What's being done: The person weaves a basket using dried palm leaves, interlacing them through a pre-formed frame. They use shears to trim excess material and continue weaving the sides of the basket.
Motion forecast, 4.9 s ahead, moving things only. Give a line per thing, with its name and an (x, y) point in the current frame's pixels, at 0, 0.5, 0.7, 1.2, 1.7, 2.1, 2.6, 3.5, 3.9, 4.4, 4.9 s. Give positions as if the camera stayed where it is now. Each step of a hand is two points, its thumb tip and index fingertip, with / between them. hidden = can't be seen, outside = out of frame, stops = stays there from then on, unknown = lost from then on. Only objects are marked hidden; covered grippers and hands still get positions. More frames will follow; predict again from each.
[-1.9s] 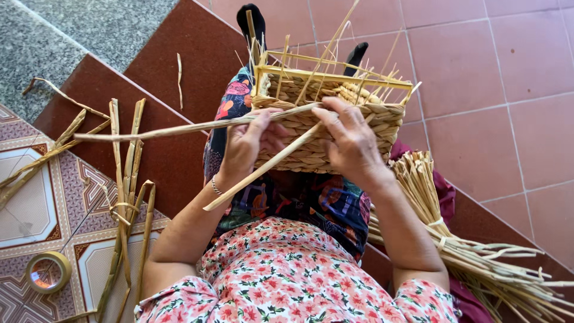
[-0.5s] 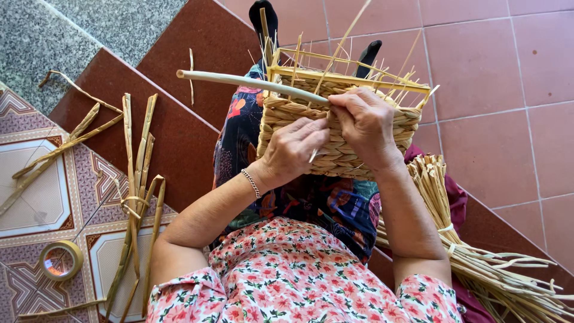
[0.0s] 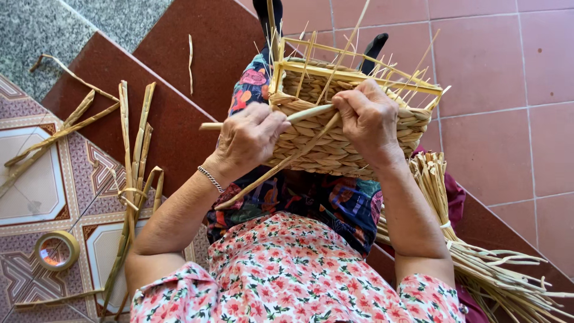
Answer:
woven rectangular basket: (345, 121) (346, 118) (348, 120) (348, 125) (345, 118) (347, 117) (352, 120) (348, 125) (307, 131) (269, 108) (300, 128)
left hand: (288, 122)/(281, 117) (288, 140)/(280, 136) (289, 108)/(286, 106) (322, 100)/(319, 100) (292, 97)/(280, 76) (292, 132)/(281, 97) (316, 95)/(312, 83) (295, 92)/(283, 94) (247, 94)/(247, 93) (201, 84)/(202, 93) (240, 84)/(236, 82)
right hand: (335, 100)/(339, 97) (333, 95)/(332, 87) (333, 111)/(333, 97) (345, 101)/(345, 97) (323, 108)/(325, 100) (327, 93)/(338, 84) (326, 102)/(327, 92) (409, 119)/(406, 117) (458, 234)/(456, 230) (409, 265)/(408, 268) outside

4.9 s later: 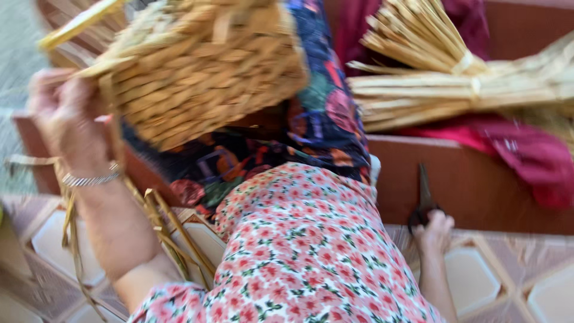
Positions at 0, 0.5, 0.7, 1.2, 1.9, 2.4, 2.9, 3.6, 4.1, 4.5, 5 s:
woven rectangular basket: (202, 67) (214, 60) (193, 60) (147, 85) (164, 84) (155, 89) (152, 75) (167, 72) (174, 65) (181, 70) (186, 62)
black shears: (424, 202) (438, 182) (388, 125) (332, 57) (322, 55) (305, 61) (309, 57) (229, 54) (244, 46) (205, 73) (209, 66)
left hand: (83, 81)/(76, 83) (92, 74)/(86, 73) (69, 80)/(64, 80) (190, 115)/(161, 101) (209, 64)/(196, 48) (188, 52)/(187, 53) (149, 37)/(138, 18) outside outside outside outside
right hand: (417, 219)/(431, 209) (428, 193)/(451, 173) (388, 148)/(421, 105) (350, 78)/(368, 21) (338, 61)/(340, 17) (333, 76)/(337, 19) (336, 87)/(347, 20) (291, 76)/(278, 3) (314, 70)/(304, 5) (280, 90)/(262, 19) (280, 87)/(268, 32)

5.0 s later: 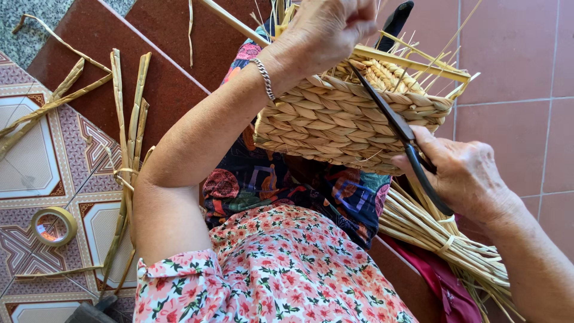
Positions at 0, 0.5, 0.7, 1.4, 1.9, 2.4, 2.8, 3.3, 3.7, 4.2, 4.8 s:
woven rectangular basket: (354, 108) (359, 103) (355, 104) (354, 101) (346, 101) (351, 100) (351, 100) (329, 88) (353, 97) (371, 101) (368, 103)
black shears: (404, 131) (419, 99) (404, 84) (395, 72) (422, 100) (324, 153) (207, 136) (184, 150) (228, 146) (227, 152) (224, 159)
thin trimmed leaf sliver: hidden hidden hidden (206, 37) (161, 56) (222, 66) stops
left hand: (369, 21)/(365, 30) (320, 101)/(327, 96) (289, 129)/(296, 124) (217, 80)/(215, 76) (198, 89)/(199, 85) (196, 96)/(173, 76) (197, 129)/(215, 123) (187, 138)/(172, 138) (231, 147)/(218, 131) (298, 54)/(298, 45) (296, 110)/(273, 76)
right hand: (398, 164)/(412, 131) (413, 128)/(424, 95) (394, 108)/(403, 78) (383, 105)/(396, 67) (404, 136)/(423, 93) (324, 185)/(333, 140) (240, 182)/(225, 146) (328, 68)/(330, 49) (325, 67)/(333, 58) (351, 69)/(357, 75) (330, 76)/(329, 68)

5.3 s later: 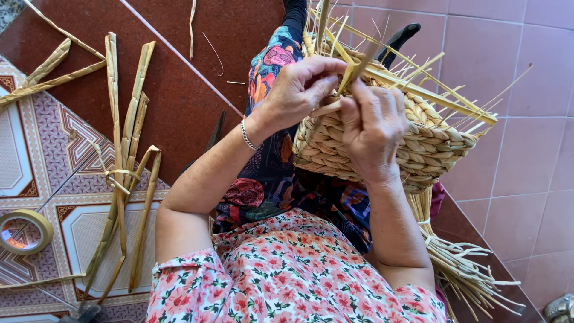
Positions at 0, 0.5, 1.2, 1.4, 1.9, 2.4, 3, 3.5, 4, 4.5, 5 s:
woven rectangular basket: (386, 124) (385, 122) (363, 125) (350, 113) (353, 107) (375, 117) stops
long thick dried leaf strand: (146, 211) (146, 211) (146, 211) (146, 211) (127, 145) (139, 134) (234, 132) (277, 156) (295, 146) (364, 165) (385, 192)
left hand: (338, 79)/(346, 68) (319, 63)/(317, 51) (322, 50)/(321, 35) (199, 50)/(225, 43) (144, 150)/(142, 150) unknown
right hand: (342, 95)/(356, 81) (364, 93)/(372, 84) (368, 93)/(368, 84) (368, 89)/(365, 81) (369, 83)/(366, 72) (273, 151)/(264, 131) (355, 146)/(348, 144) (392, 149)/(393, 129) (380, 163)/(384, 148) (372, 165)/(374, 151) (399, 166)/(401, 163)

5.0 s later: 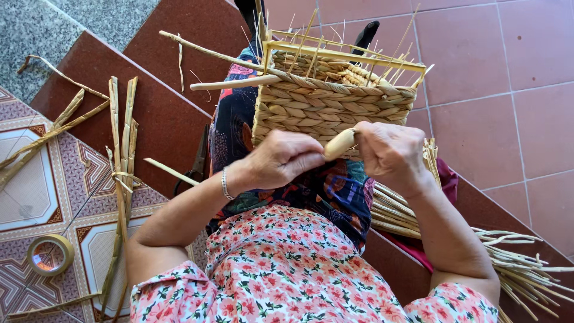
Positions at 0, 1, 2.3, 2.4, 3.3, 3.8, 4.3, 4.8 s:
long thick dried leaf strand: (332, 149) (337, 134) (321, 144) (319, 141) (327, 143) (322, 135) (290, 122) (291, 126)
left hand: (317, 157)/(318, 150) (344, 142)/(342, 124) (304, 152)/(303, 152) (305, 156)/(302, 153) (328, 166)/(334, 126) (333, 146)/(332, 135) (298, 137)/(297, 118) (292, 134)/(292, 128)
right hand: (355, 131)/(356, 127) (347, 137)/(348, 123) (354, 130)/(352, 129) (347, 131)/(344, 124) (342, 135)/(342, 126) (338, 141)/(338, 128) (369, 141)/(371, 107) (340, 136)/(340, 130)

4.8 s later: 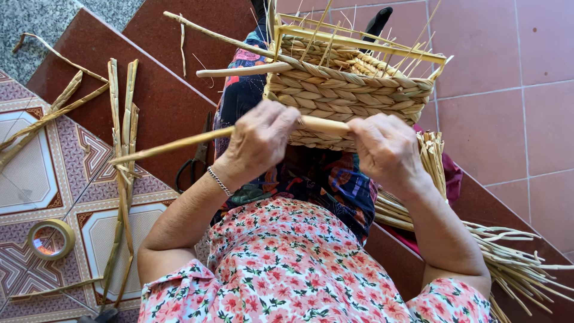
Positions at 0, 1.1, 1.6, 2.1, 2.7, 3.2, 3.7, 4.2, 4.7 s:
long thick dried leaf strand: (305, 123) (333, 142) (332, 141) (296, 124) (300, 119) (313, 122) (333, 142) (330, 138) (295, 116)
left hand: (300, 127)/(300, 120) (329, 154)/(334, 126) (335, 140)/(333, 127) (296, 134)/(296, 115) (295, 124)/(295, 116) (302, 125)/(298, 110) (329, 154)/(334, 126) (332, 143)/(333, 129) (271, 119)/(275, 91)
right hand: (351, 130)/(351, 124) (344, 137)/(345, 125) (341, 138)/(341, 124) (371, 138)/(373, 104) (354, 125)/(351, 124) (344, 129)/(343, 123) (343, 128)/(343, 123) (341, 133)/(339, 123) (351, 130)/(351, 103)

